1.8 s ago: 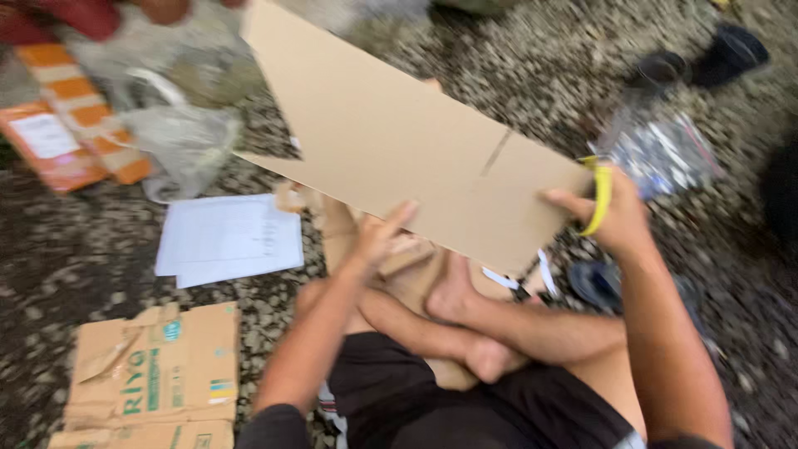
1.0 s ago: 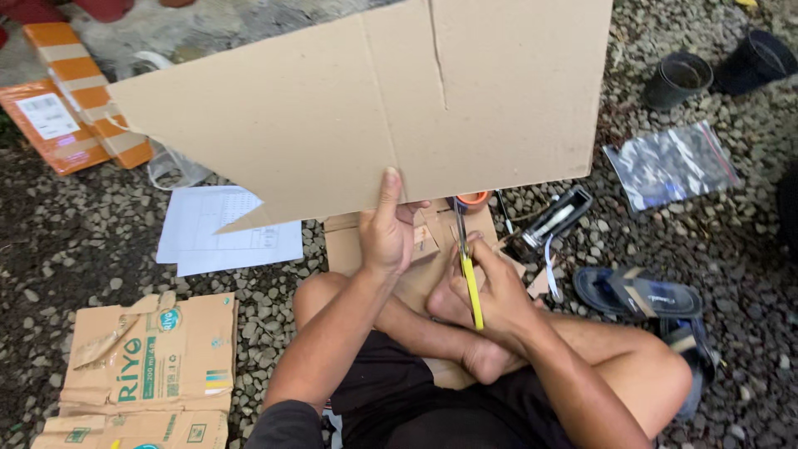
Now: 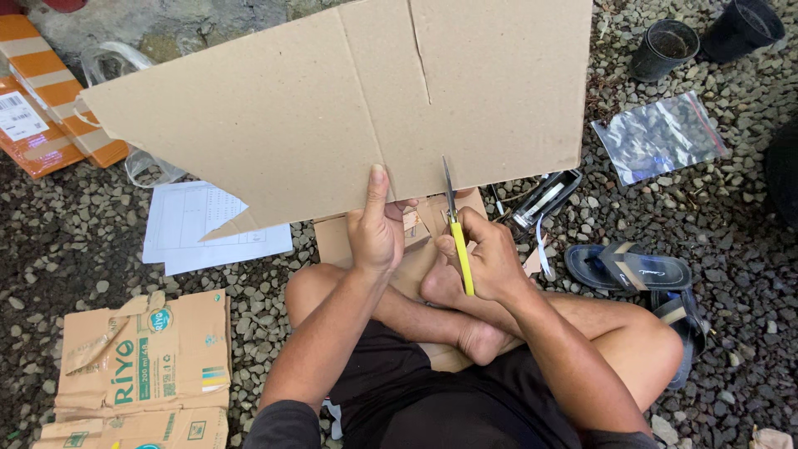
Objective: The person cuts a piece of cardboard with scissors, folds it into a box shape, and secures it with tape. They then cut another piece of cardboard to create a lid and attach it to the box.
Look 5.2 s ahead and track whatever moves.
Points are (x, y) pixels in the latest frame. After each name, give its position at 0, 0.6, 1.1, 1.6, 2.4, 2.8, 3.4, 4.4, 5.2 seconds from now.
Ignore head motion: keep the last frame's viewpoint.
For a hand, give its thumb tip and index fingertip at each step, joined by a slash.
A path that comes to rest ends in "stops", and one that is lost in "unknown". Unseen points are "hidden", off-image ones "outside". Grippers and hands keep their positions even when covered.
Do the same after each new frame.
notched cardboard sheet: (305, 125) (308, 134) (321, 143) (341, 144) (292, 149) (311, 170) (322, 173) (348, 192) (344, 182)
yellow-handled scissors: (456, 229) (460, 224) (460, 236) (464, 250) (457, 274) (459, 243) (466, 239) (459, 253) (455, 307)
left hand: (375, 173)/(390, 165) (386, 183)/(398, 175) (392, 190)/(405, 182) (390, 193)/(400, 186) (371, 193)/(378, 180) (395, 212)/(405, 211) (407, 218)/(410, 208) (409, 235)/(417, 237) (374, 227)/(375, 209)
right hand: (436, 239)/(455, 239) (439, 232)/(452, 246) (441, 239)/(438, 233) (448, 251)/(445, 240) (450, 283)/(437, 277) (446, 247)/(429, 252) (450, 245)/(452, 259) (449, 251)/(433, 272) (439, 317)/(444, 319)

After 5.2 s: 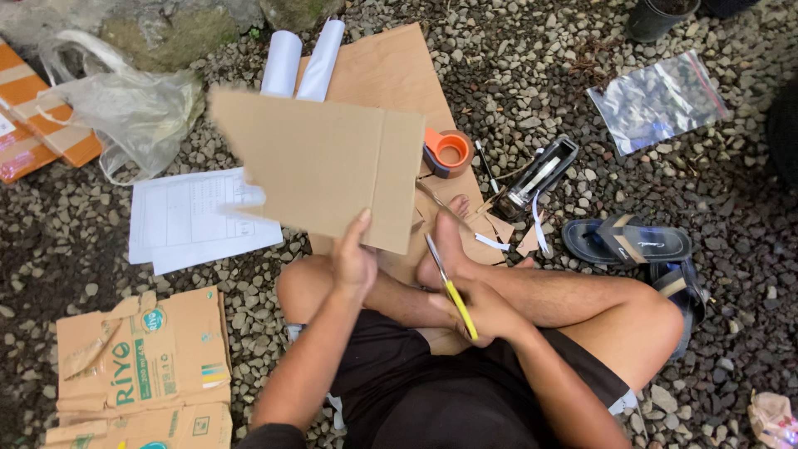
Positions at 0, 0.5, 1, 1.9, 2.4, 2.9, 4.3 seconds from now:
notched cardboard sheet: (330, 168) (373, 172) (359, 150) (537, 136) stops
yellow-handled scissors: (451, 291) (453, 327) stops
small rectangular cardboard piece: (439, 206) (439, 206) (432, 236) (477, 258) (417, 247) (420, 245) (424, 231)
left hand: (365, 214)/(365, 194) (364, 219)/(388, 212) (367, 203)/(383, 186) (437, 238)/(441, 231) (381, 204)/(369, 170) (392, 210)/(376, 170) (384, 230)/(377, 203)
right hand: (436, 301)/(441, 302) (477, 311)/(480, 304) (446, 248)/(426, 236) (520, 276)/(515, 248) (429, 248)/(425, 242) (430, 238)/(426, 229) (431, 218)/(470, 198)

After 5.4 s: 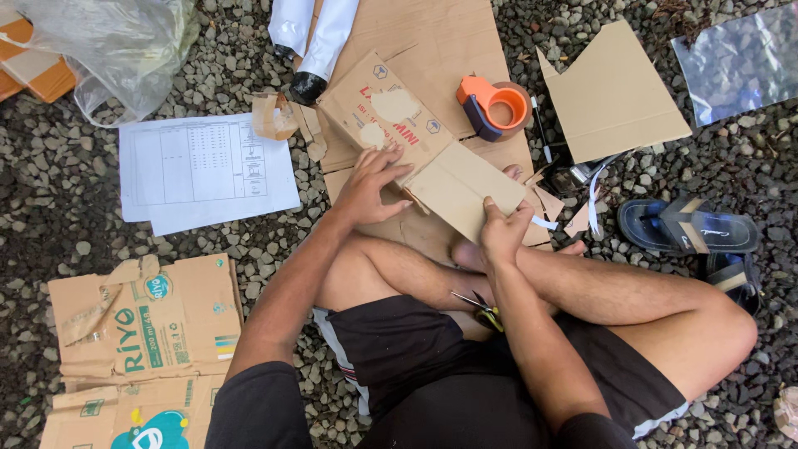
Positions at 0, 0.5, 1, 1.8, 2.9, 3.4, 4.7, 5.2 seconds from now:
small rectangular cardboard piece: (468, 193) (483, 170) (491, 170) (492, 175) (570, 295) (535, 307) (486, 314) (477, 313)
cardboard box with red lettering: (387, 121) (406, 127) (412, 128) (407, 127) (445, 319) (429, 328) (423, 318) (430, 315)
left hand: (422, 201)/(425, 156) (407, 123)/(363, 58) (411, 156)/(364, 80) (419, 200)/(469, 123) (415, 338)/(493, 260) (413, 343)/(473, 265) (417, 353)/(486, 263) (418, 351)/(483, 259)
right hand: (487, 171)/(516, 168) (503, 147)/(532, 143) (509, 153)/(540, 146) (436, 205)/(418, 175) (668, 357)/(598, 310) (560, 345)/(535, 330) (484, 384)/(474, 323) (470, 387)/(467, 314)

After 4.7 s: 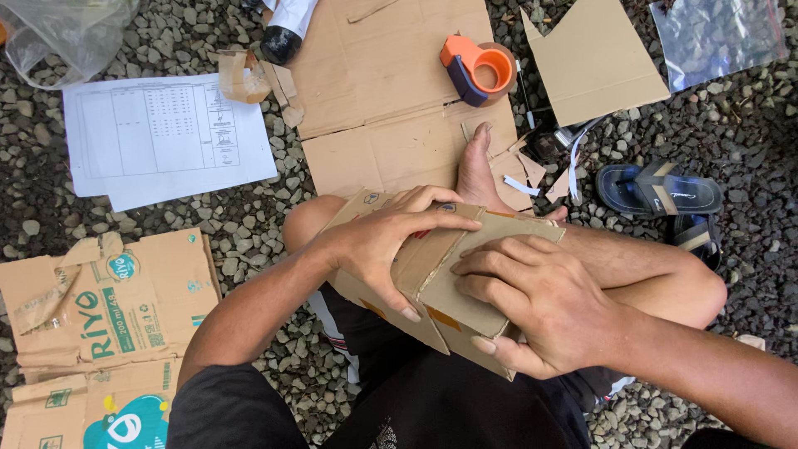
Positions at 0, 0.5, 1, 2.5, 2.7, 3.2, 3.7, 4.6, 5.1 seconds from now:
small rectangular cardboard piece: (480, 274) (470, 274) (448, 268) (404, 274) (381, 266) hidden hidden hidden hidden
cardboard box with red lettering: (418, 281) (423, 278) (435, 270) (459, 260) (441, 259) (429, 277) (408, 259) (405, 272) (417, 267)
left hand: (409, 319)/(476, 226) (409, 317)/(473, 223) (402, 340)/(439, 210) (415, 377)/(404, 170) (382, 385)/(358, 180) (410, 379)/(376, 226) (383, 356)/(373, 240) (309, 221)/(394, 168) (362, 231)/(343, 164)
right hand: (479, 342)/(468, 284) (465, 347)/(460, 276) (491, 375)/(531, 208) (550, 278)/(513, 171) (505, 245)/(494, 161) (511, 298)/(478, 214) (452, 361)/(441, 256) (412, 284)/(416, 218) (425, 237)/(455, 174)

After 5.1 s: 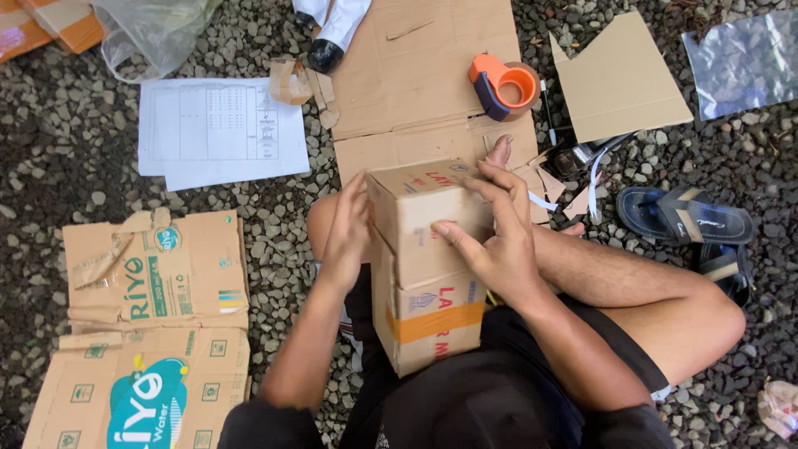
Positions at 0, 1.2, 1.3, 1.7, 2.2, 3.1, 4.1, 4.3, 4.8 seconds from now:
notched cardboard sheet: (617, 84) (617, 84) (617, 84) (617, 84) (617, 84) (617, 84) (561, 107) (500, 107) (510, 85)
cardboard box with red lettering: (426, 262) (455, 181) (455, 178) (467, 174) (484, 189) (420, 114) (406, 146) stops
left hand: (377, 220)/(369, 162) (420, 182)/(398, 112) (433, 174)/(399, 110) (451, 223)/(404, 142) (454, 237)/(415, 126) (404, 171)/(413, 63) (405, 195)/(420, 117) (410, 201)/(397, 105) (403, 195)/(401, 104)
right hand: (436, 233)/(469, 176) (464, 195)/(498, 128) (478, 175)/(511, 120) (474, 197)/(520, 157) (499, 234)/(505, 193) (540, 121)/(622, 102) (529, 185)/(536, 170) (504, 171)/(507, 155) (521, 142)/(521, 125)

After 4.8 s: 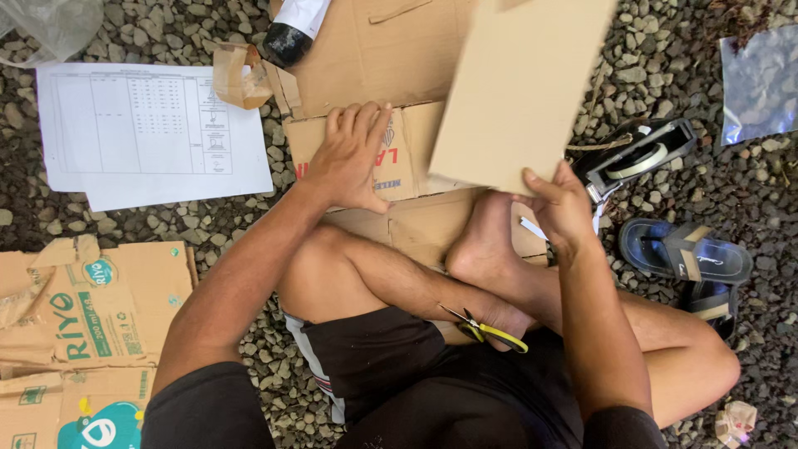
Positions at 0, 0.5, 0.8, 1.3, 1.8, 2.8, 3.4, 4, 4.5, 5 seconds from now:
notched cardboard sheet: (517, 94) (468, 108) (462, 122) (458, 111) (444, 106) (424, 111) stops
cardboard box with red lettering: (389, 153) (375, 162) (377, 161) (377, 159) (372, 163) (358, 158) (360, 158) (357, 157) stops
left hand: (385, 211)/(384, 105) (378, 206)/(395, 107) (378, 208)/(402, 116) (380, 207)/(406, 112) (384, 207)/(405, 111) (384, 211)/(400, 128) stops
right hand: (524, 163)/(524, 140) (470, 182)/(470, 167) (471, 186)/(475, 171) (471, 176)/(489, 146) (462, 168)/(477, 130) (453, 163)/(474, 120) (454, 158)/(473, 118) (449, 154)/(473, 108) (447, 157)/(473, 113) (448, 153)/(476, 119)

